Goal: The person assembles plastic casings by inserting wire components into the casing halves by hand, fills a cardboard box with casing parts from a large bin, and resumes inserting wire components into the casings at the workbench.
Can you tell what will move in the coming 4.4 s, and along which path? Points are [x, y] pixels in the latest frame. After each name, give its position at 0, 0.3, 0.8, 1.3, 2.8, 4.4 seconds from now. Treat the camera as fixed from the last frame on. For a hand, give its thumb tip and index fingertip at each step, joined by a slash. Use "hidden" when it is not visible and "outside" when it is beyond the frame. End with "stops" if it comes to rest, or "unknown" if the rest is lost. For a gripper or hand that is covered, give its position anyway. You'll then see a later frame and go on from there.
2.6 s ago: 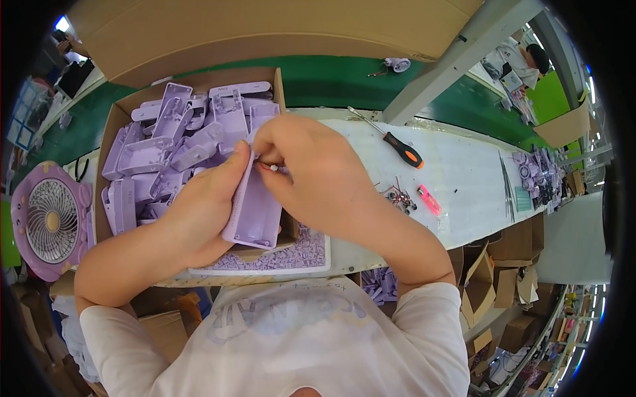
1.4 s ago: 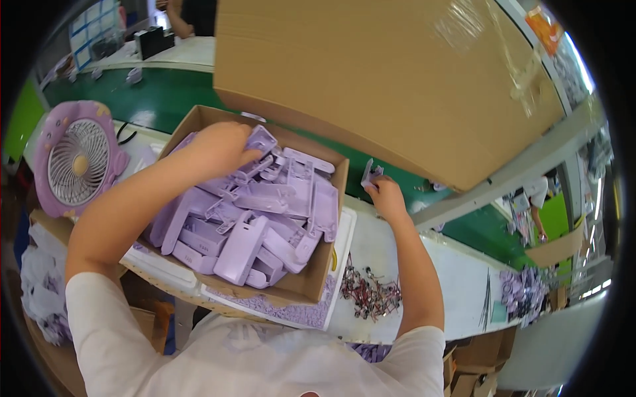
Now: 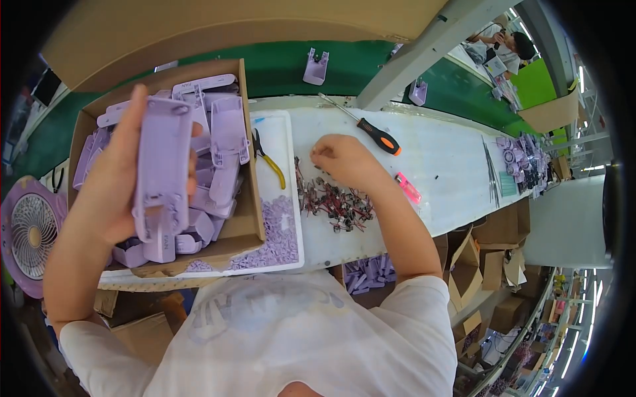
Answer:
purple plastic casing half: [164, 164] [228, 186] [223, 191] [240, 187] [240, 196] [239, 199]
small component with red and black wires: hidden [295, 177] [274, 196] [294, 132] hidden [248, 150]
left hand: [146, 84]/[198, 130] [259, 187]/[259, 166] [253, 172]/[262, 171] [215, 215]/[231, 131] [223, 165]/[245, 157] [220, 155]/[245, 151]
right hand: [314, 159]/[318, 158] [311, 176]/[313, 165] [282, 211]/[281, 193] [296, 148]/[300, 137] [262, 164]/[272, 149] [260, 151]/[254, 129]

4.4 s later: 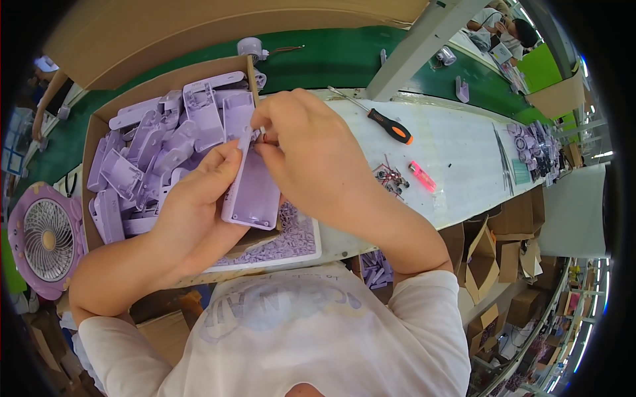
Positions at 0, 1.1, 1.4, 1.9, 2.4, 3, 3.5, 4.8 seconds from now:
purple plastic casing half: [253, 179] [323, 65] [324, 58] [354, 63] stops
purple plastic casing half: hidden [169, 105] [155, 116] [228, 138] [186, 119] [238, 189] [255, 197] [261, 188]
small component with red and black wires: hidden hidden hidden hidden [315, 159] [294, 162] [276, 162] [275, 155]
left hand: [233, 147]/[257, 142] [168, 117]/[169, 96] [158, 126]/[155, 109] [206, 136]/[250, 125] [195, 73]/[201, 81] [273, 177]/[257, 154] [256, 227]/[272, 153] [271, 211]/[291, 162]
right hand: [273, 141]/[265, 119] [324, 80]/[327, 78] [321, 75]/[332, 79] [332, 135]/[331, 135] [321, 161]/[325, 160] [312, 165]/[285, 161] [295, 168]/[287, 157] [276, 160]/[274, 139]

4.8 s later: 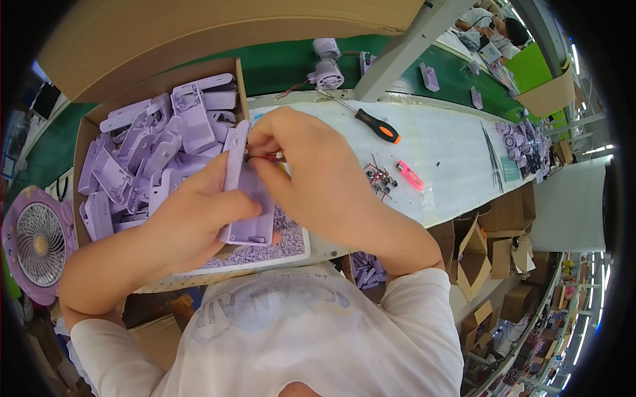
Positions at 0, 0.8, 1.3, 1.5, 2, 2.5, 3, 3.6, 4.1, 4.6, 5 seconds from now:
purple plastic casing half: [248, 189] [246, 185] [247, 187] [248, 185] [243, 179] [258, 195] [259, 195] [257, 193] [270, 180] [305, 65] [319, 63]
purple plastic casing half: hidden hidden hidden hidden hidden hidden hidden hidden hidden [138, 115] [138, 132]
small component with red and black wires: [262, 156] [259, 151] [250, 151] [253, 145] [245, 148] [258, 157] [251, 157] [253, 159] [268, 149] hidden hidden
left hand: [259, 211]/[278, 163] [252, 204]/[267, 162] [254, 205]/[271, 164] [258, 205]/[277, 162] [241, 201]/[268, 160] [264, 216]/[282, 168] [263, 216]/[283, 165] [259, 210]/[282, 172] [259, 203]/[284, 164] [134, 129]/[139, 104] [135, 152]/[143, 136]
right hand: [263, 161]/[261, 139] [259, 156]/[258, 134] [259, 159]/[249, 138] [259, 154]/[249, 127] [292, 189]/[274, 182] [275, 166]/[277, 157] [272, 172]/[278, 169] [275, 167]/[280, 164] [290, 249]/[296, 237] [305, 78]/[311, 75] [310, 89]/[307, 86]

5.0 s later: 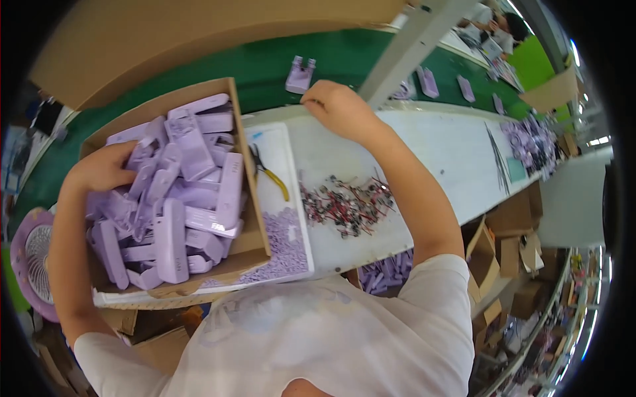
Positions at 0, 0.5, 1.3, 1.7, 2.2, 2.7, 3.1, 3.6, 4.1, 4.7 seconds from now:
purple plastic casing half: [141, 155] [101, 147] [124, 158] [148, 181] [214, 183] [194, 197] [228, 218] [237, 216] stops
small component with red and black wires: hidden hidden hidden hidden hidden hidden [251, 191] [259, 183] stops
left hand: [139, 175]/[146, 158] [92, 137]/[100, 128] [102, 137]/[143, 130] [127, 151]/[171, 154] [189, 143]/[234, 152] [170, 158]/[222, 176] [200, 167]/[259, 205] [218, 170]/[264, 205] [225, 163]/[265, 199] [223, 153]/[262, 200]
right hand: [311, 104]/[308, 100] [308, 178]/[299, 171] [334, 186]/[333, 182] [329, 168]/[334, 160] [258, 202]/[260, 192] [265, 237]/[258, 224] [265, 196]/[260, 185] [254, 186]/[256, 175] [254, 183]/[257, 175] [256, 178]/[261, 171]

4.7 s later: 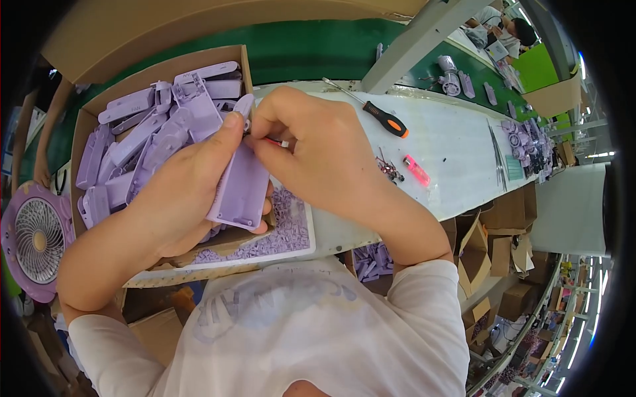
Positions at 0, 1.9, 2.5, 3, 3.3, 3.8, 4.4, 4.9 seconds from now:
purple plastic casing half: [241, 174] [230, 179] [233, 183] [230, 179] [236, 182] [237, 177] [260, 160] [308, 54]
small component with red and black wires: [270, 140] [243, 135] [240, 137] [239, 139] [247, 137] [262, 133] [281, 129] hidden
left hand: [235, 107]/[269, 164] [228, 105]/[266, 157] [231, 107]/[270, 155] [228, 106]/[266, 149] [234, 111]/[268, 159] [228, 108]/[268, 158] [251, 121]/[295, 169] [108, 123]/[107, 112]
right hand: [265, 139]/[272, 131] [259, 137]/[281, 135] [255, 138]/[264, 131] [252, 133]/[252, 119] [258, 132]/[255, 112] [253, 137]/[254, 119] [282, 224]/[282, 203] [308, 68]/[314, 66]

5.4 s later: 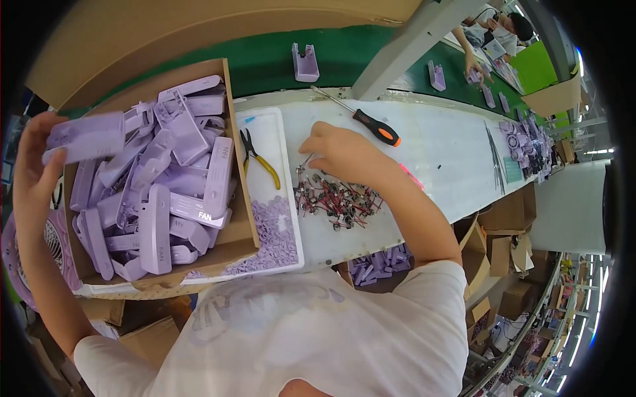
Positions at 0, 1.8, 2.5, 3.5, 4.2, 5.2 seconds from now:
purple plastic casing half: [86, 138] [169, 235] [178, 226] [186, 211] [187, 194] [194, 195]
small component with red and black wires: [305, 162] [168, 200] [197, 189] [187, 172] [192, 162] [189, 154]
left hand: [57, 152]/[54, 121] [138, 156]/[204, 171] [149, 160]/[206, 184] [162, 143]/[214, 158] [158, 136]/[205, 143] [165, 136]/[214, 148]
right hand: [314, 162]/[309, 153] [199, 183]/[183, 183] [195, 187]/[194, 169] [201, 169]/[196, 162] [193, 159]/[190, 145] [207, 166]/[195, 139]

